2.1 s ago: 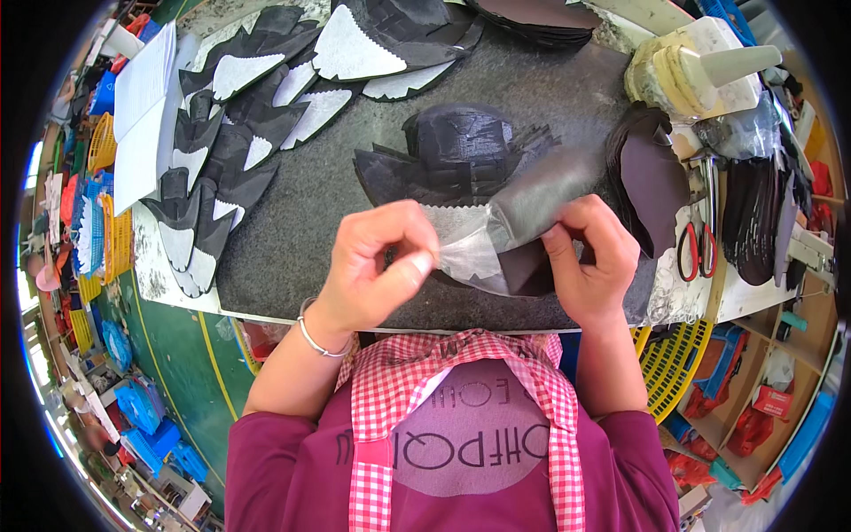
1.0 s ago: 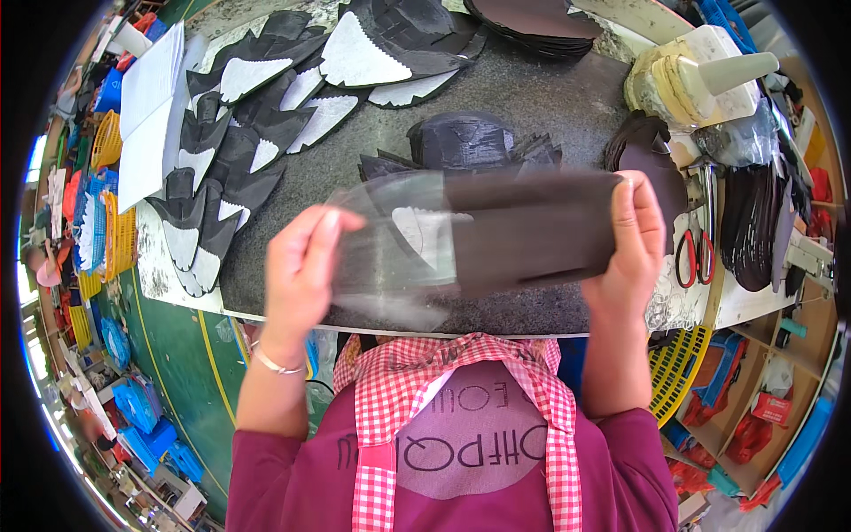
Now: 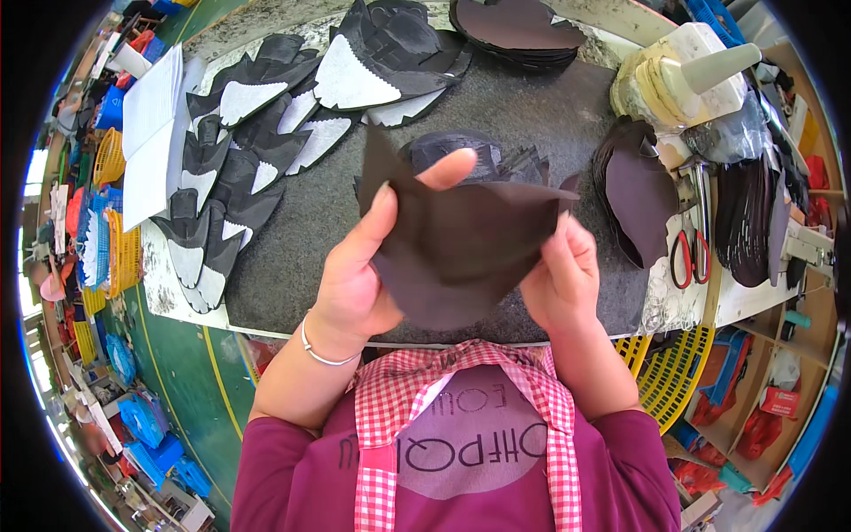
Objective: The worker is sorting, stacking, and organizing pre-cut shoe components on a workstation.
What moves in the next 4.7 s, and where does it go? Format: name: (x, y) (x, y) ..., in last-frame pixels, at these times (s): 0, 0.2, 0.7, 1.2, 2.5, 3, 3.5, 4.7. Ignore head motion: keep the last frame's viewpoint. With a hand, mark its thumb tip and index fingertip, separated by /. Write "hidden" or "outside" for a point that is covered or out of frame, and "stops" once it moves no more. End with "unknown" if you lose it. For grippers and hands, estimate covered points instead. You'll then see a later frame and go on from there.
brown fabric shoe lining: (459, 242) (468, 240) (467, 262) (462, 236) (461, 219) hidden hidden hidden
black shoe upper with white toe patch: (376, 64) (376, 64) (376, 64) (376, 64) (355, 31) (471, 206) (493, 224) (493, 224)
brown fabric shoe lining: (641, 193) (641, 193) (641, 193) (641, 193) (641, 193) (639, 189) (526, 204) (524, 183)
left hand: (365, 185)/(460, 159) (397, 228)/(411, 181) (383, 244)/(376, 239) (393, 207)/(388, 219) (315, 64)/(318, 41) (487, 285)/(509, 242) (490, 271)/(493, 278) (480, 211)/(493, 181)
right hand: (559, 219)/(510, 197) (564, 211)/(558, 195) (536, 210)/(533, 210) (527, 186)/(537, 202) (543, 250)/(586, 189) (606, 249)/(603, 220) (510, 290)/(508, 260) (502, 215)/(510, 210)

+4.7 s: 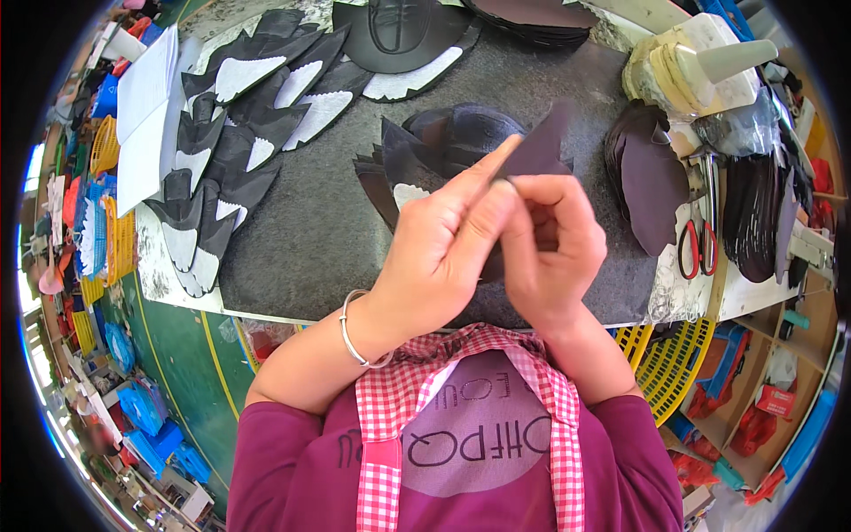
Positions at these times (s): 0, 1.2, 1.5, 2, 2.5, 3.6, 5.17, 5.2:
brown fabric shoe lining: (535, 160) (515, 144) (382, 198) (381, 185) (470, 265) (455, 201) (447, 210) (447, 210)
black shoe upper with white toe patch: (399, 29) (399, 29) (399, 29) (399, 29) (399, 29) (399, 29) outside outside
left hand: (489, 186)/(503, 156) (258, 337)/(387, 229) (252, 180)/(353, 143) (259, 184)/(339, 145) (373, 242)/(384, 201) (385, 193)/(371, 188) (272, 7)/(285, 12) (262, 1)/(274, 3)
right hand: (511, 193)/(521, 187) (503, 264)/(492, 252) (577, 245)/(590, 194) (566, 217)/(566, 148) (543, 237)/(554, 223) (516, 163)/(534, 176) (460, 201)/(460, 122) (448, 189)/(445, 113)

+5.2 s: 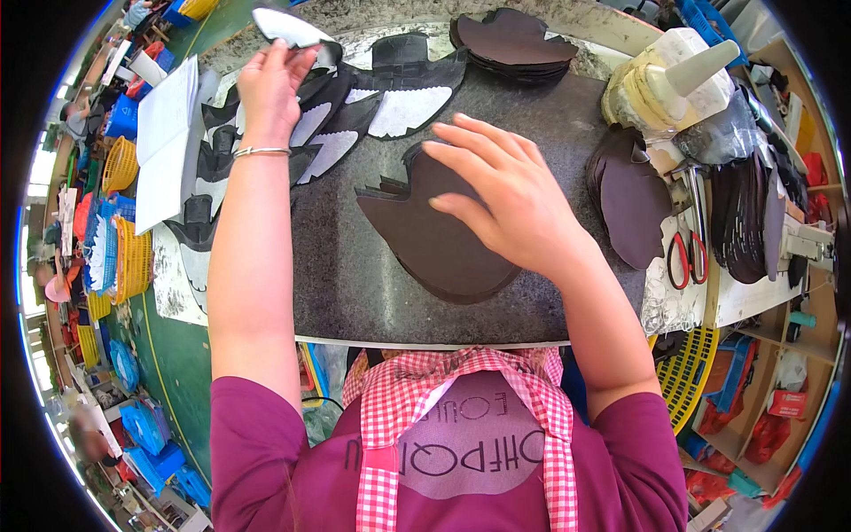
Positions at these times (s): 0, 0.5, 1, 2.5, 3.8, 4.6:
black shoe upper with white toe patch: (295, 32) (465, 210) (434, 191) stops
brown fabric shoe lining: (633, 199) (633, 199) (520, 210) (510, 195) (503, 242) (505, 217)
clear plastic backing film: hidden hidden hidden hidden (478, 216) (463, 196)
left hand: (281, 43)/(291, 45) (439, 268)/(442, 252) (499, 282)/(496, 277) (478, 237)/(475, 186) (418, 282)/(402, 234) (455, 251)/(455, 250)
right hand: (445, 215)/(441, 149) (591, 229)/(622, 192) (528, 286)/(516, 250) (479, 232)/(486, 230) (564, 192)/(558, 195) (530, 201)/(530, 204)

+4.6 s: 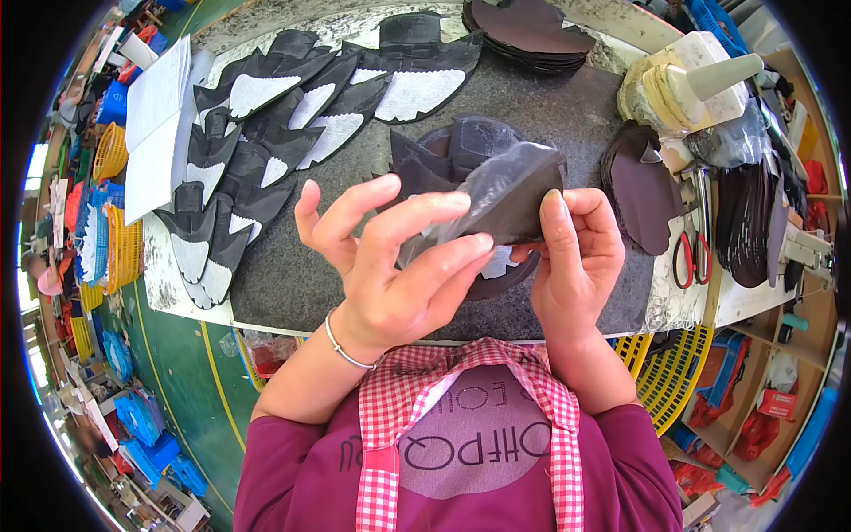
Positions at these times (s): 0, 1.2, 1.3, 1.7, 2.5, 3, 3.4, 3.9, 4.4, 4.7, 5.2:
brown fabric shoe lining: (519, 213) (522, 220) (524, 227) (589, 237) (470, 220) (459, 231) (474, 275) (466, 215) (465, 204) (476, 206) (458, 198)
clear plastic backing film: (481, 193) (490, 160) (485, 186) (337, 315) hidden hidden hidden hidden hidden hidden hidden
left hand: (471, 252)/(472, 252) (483, 193)/(467, 198) (468, 206)/(452, 210) (307, 315)/(295, 306) (367, 155)/(489, 137) (360, 192)/(445, 159) (398, 248)/(388, 223) (396, 184)/(388, 185) (390, 179)/(377, 175) (487, 270)/(511, 195) (411, 221)/(345, 148)
right hand: (553, 203)/(551, 205) (579, 200)/(561, 197) (575, 191)/(558, 193) (630, 173)/(629, 185) (556, 241)/(527, 263) (565, 251)/(504, 196) (552, 240)/(562, 226) (530, 182)/(534, 186) (523, 179)/(535, 180) (534, 167)/(560, 162) (493, 260)/(515, 162)

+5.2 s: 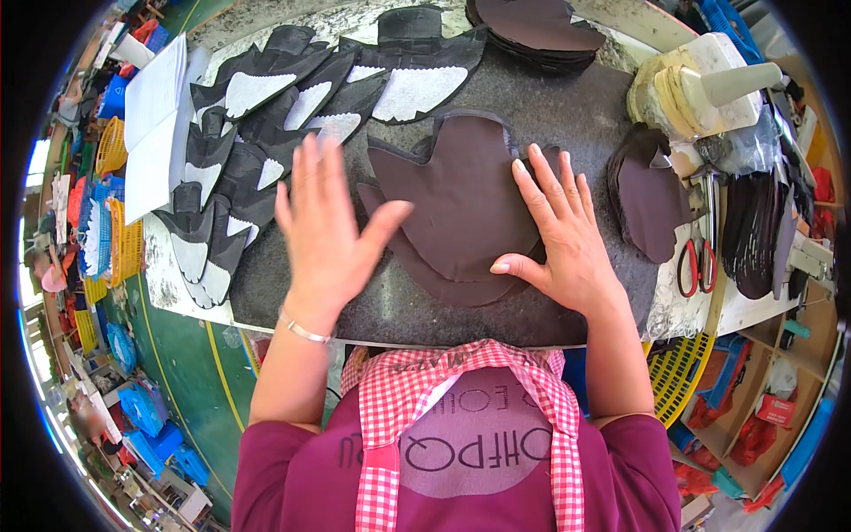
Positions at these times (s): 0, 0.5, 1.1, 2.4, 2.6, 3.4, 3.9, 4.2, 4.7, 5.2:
brown fabric shoe lining: (459, 202) (478, 219) hidden hidden hidden hidden hidden hidden hidden hidden
stack of lined shoe uppers: (459, 219) (471, 235) (472, 275) hidden hidden hidden hidden hidden hidden hidden
black shoe upper with white toe patch: (415, 66) (415, 66) (415, 66) (459, 224) (444, 184) stops
brown fabric shoe lining: (652, 194) (652, 194) (652, 194) (635, 191) (551, 213) (518, 232) (491, 236) (508, 212) (607, 206) (427, 239)
clear plastic backing film: hidden hidden hidden hidden hidden hidden (450, 257) (464, 222) (310, 356) hidden
left hand: (410, 226)/(342, 151) (451, 224)/(396, 170) (429, 278)/(402, 201) (462, 310)/(489, 294) (499, 305)/(498, 289) (485, 301)/(483, 305) (452, 230)/(471, 198) (443, 205)/(459, 201) (301, 355)/(284, 296) (320, 174)/(448, 164)
right hand: (493, 266)/(518, 166) (499, 286)/(541, 168) (515, 281)/(554, 214) (603, 235)/(606, 222) (537, 286)/(527, 259) (508, 284)/(508, 265) (504, 243)/(505, 233) (544, 230)/(523, 223) (643, 158)/(640, 167) (521, 288)/(520, 260)

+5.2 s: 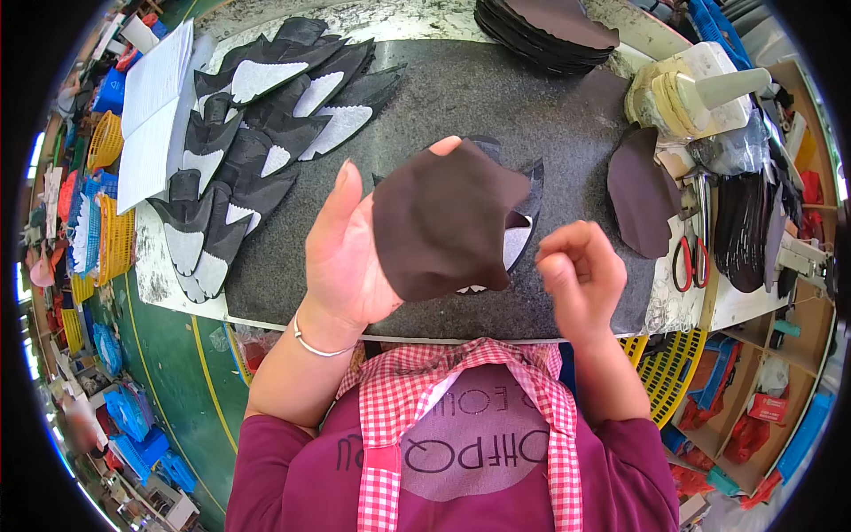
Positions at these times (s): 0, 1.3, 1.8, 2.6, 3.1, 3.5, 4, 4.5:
brown fabric shoe lining: (445, 219) (465, 252) (471, 240) (469, 233) (471, 224) (467, 216) (471, 206) (470, 208)
left hand: (342, 147)/(464, 149) (389, 223)/(384, 225) (398, 206)/(390, 210) (427, 230)/(418, 148) (449, 265)/(473, 223) (468, 259)/(449, 139) (475, 294)/(493, 217) (499, 326)/(516, 220)
right hand: (536, 271)/(532, 247) (534, 207)/(538, 214) (532, 195)/(536, 199) (526, 213)/(532, 198) (503, 176)/(506, 142) (497, 266)/(487, 199) (547, 266)/(540, 246) (526, 302)/(518, 280)

